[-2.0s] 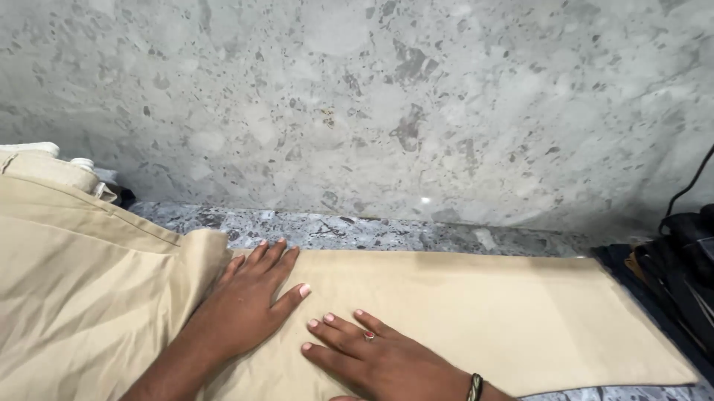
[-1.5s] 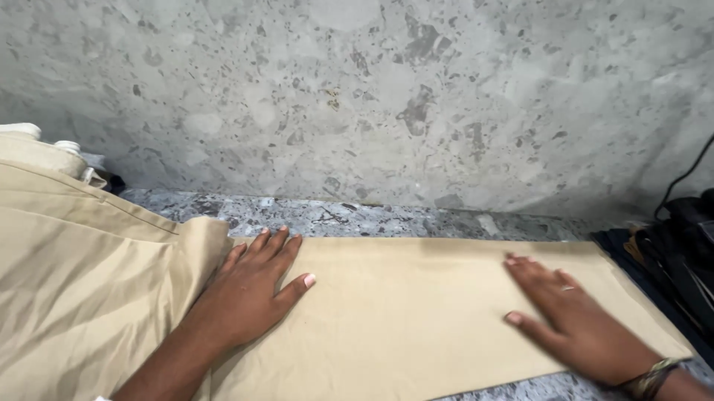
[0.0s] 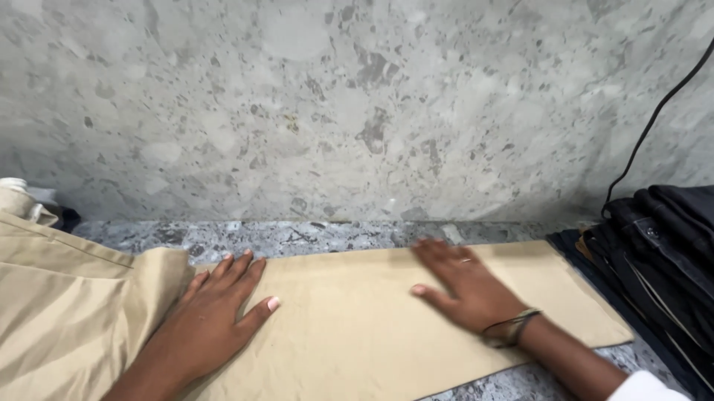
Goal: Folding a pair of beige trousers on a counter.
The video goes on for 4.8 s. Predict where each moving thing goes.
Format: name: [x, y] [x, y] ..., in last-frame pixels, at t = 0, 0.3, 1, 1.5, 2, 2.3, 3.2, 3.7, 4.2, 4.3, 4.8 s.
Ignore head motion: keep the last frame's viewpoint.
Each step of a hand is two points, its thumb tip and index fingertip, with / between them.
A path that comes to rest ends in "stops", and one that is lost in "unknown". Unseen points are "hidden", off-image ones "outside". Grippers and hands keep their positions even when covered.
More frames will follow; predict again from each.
left hand: [272, 305]/[260, 258] [271, 304]/[261, 257] [268, 306]/[259, 256] [269, 307]/[258, 259] [269, 305]/[259, 256] [269, 304]/[259, 255] [268, 304]/[259, 255] [270, 303]/[258, 256] [271, 298]/[268, 251] [276, 295]/[273, 251] [492, 384]/[466, 315]
right hand: [415, 294]/[414, 248] [512, 274]/[519, 239] [525, 302]/[546, 326] [495, 350]/[512, 351] [495, 384]/[484, 305] [550, 356]/[548, 292] [436, 380]/[421, 303] [391, 313]/[382, 259] [521, 272]/[530, 240] [521, 273]/[532, 239] [534, 277]/[550, 238]

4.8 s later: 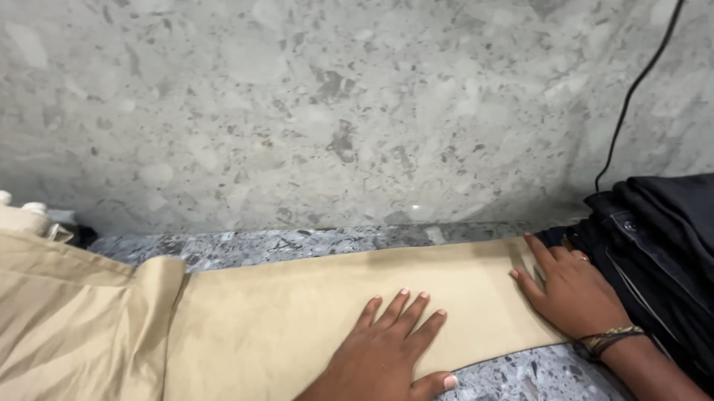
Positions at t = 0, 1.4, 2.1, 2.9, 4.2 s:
beige trousers: [268, 334] [253, 357] [295, 321] [281, 312] [235, 352]
left hand: [455, 381]/[438, 314] outside [427, 364]/[425, 328] [323, 333]/[331, 295] [197, 333]/[180, 296]
right hand: [518, 273]/[536, 232] [498, 269]/[512, 226] [512, 289]/[509, 276] [557, 285]/[554, 249] [436, 332]/[422, 274]

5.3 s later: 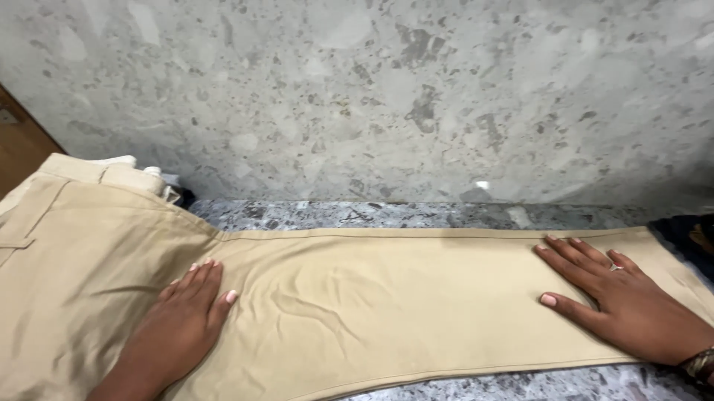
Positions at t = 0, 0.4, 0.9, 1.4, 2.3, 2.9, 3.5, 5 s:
beige trousers: [318, 310] [318, 310] [318, 310] [318, 310] [318, 310] [342, 290] [332, 279] [326, 280]
left hand: [229, 298]/[218, 265] [231, 297]/[219, 265] [470, 318]/[450, 266] [285, 284]/[272, 243] [228, 286]/[215, 251] [330, 272]/[325, 222] [505, 324]/[499, 273] [592, 293]/[590, 264]
right hand: [541, 301]/[542, 247] [577, 297]/[582, 244] [577, 295]/[583, 245] [578, 296]/[580, 245] [622, 276]/[658, 228] [645, 279]/[680, 269] [647, 275]/[694, 267] [625, 261]/[636, 212]

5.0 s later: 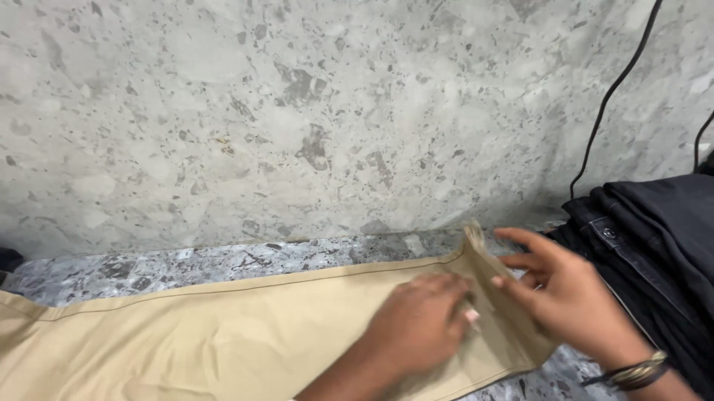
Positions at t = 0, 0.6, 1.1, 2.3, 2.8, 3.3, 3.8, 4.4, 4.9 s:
beige trousers: [201, 354] [210, 339] [204, 342] [200, 343] [199, 345] [197, 346] [192, 343] [194, 335] [191, 328]
left hand: [471, 316]/[468, 287] [537, 372]/[498, 291] [465, 273]/[463, 280] [425, 268]/[431, 255] [419, 254]/[410, 249] [413, 263]/[419, 259] [407, 265]/[418, 261] [483, 302]/[475, 264] [494, 333]/[490, 292]
right hand: [493, 280]/[496, 236] [523, 267]/[528, 223] [507, 274]/[512, 223] [508, 376]/[488, 339] [508, 378]/[486, 356] [506, 375]/[488, 358] [502, 384]/[487, 366] [502, 388]/[490, 369] outside/[490, 376]

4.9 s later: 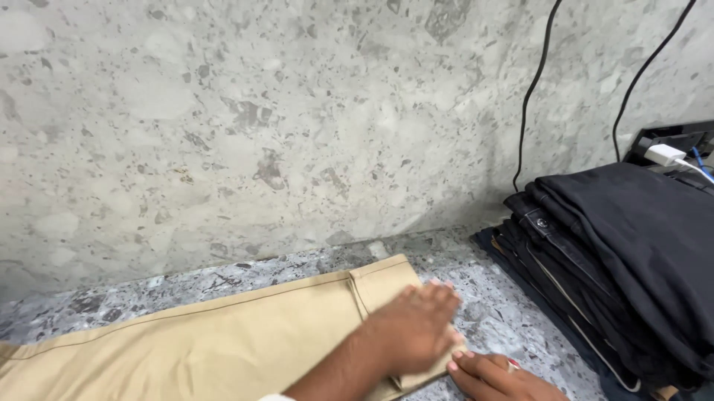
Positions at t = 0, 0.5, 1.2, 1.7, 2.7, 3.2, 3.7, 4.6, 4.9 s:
beige trousers: [162, 363] [162, 363] [162, 363] [162, 363] [162, 363] [193, 379] [205, 388] [179, 386] [178, 386]
left hand: [451, 326]/[449, 289] [426, 315]/[434, 289] [421, 282]/[415, 254] [502, 349]/[500, 333] [420, 317]/[415, 280] outside/[432, 371] unknown
right hand: [473, 394]/[457, 368] outside/[463, 383] [471, 395]/[462, 379] [476, 391]/[465, 368] [473, 398]/[464, 384] [472, 319]/[481, 313] [464, 306]/[471, 289] outside/[433, 365] [454, 367]/[444, 338]

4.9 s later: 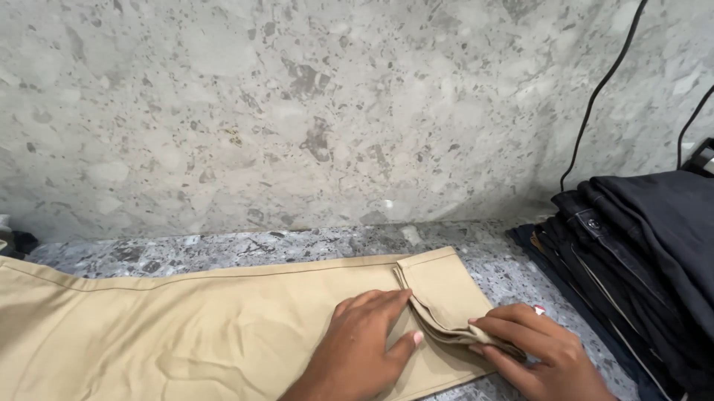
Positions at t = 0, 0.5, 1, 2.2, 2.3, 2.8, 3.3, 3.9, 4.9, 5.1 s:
beige trousers: [201, 345] [201, 343] [197, 340] [199, 369] [201, 373] [285, 371] [279, 363] [283, 373] [234, 377] [215, 377]
left hand: [422, 341]/[407, 292] [413, 280]/[410, 266] [411, 295]/[416, 278] [431, 357]/[411, 287] [411, 393]/[393, 316] outside/[215, 381] outside/[351, 354] outside/[207, 345] [440, 302]/[443, 280] [379, 296]/[379, 270]
right hand: [483, 351]/[474, 322] [470, 354]/[468, 326] [459, 369]/[438, 342] [453, 291]/[449, 281] [451, 296]/[444, 289] [549, 302]/[555, 283] [553, 277]/[567, 262] [543, 288]/[559, 276] [454, 363]/[457, 327] [457, 388]/[455, 316]

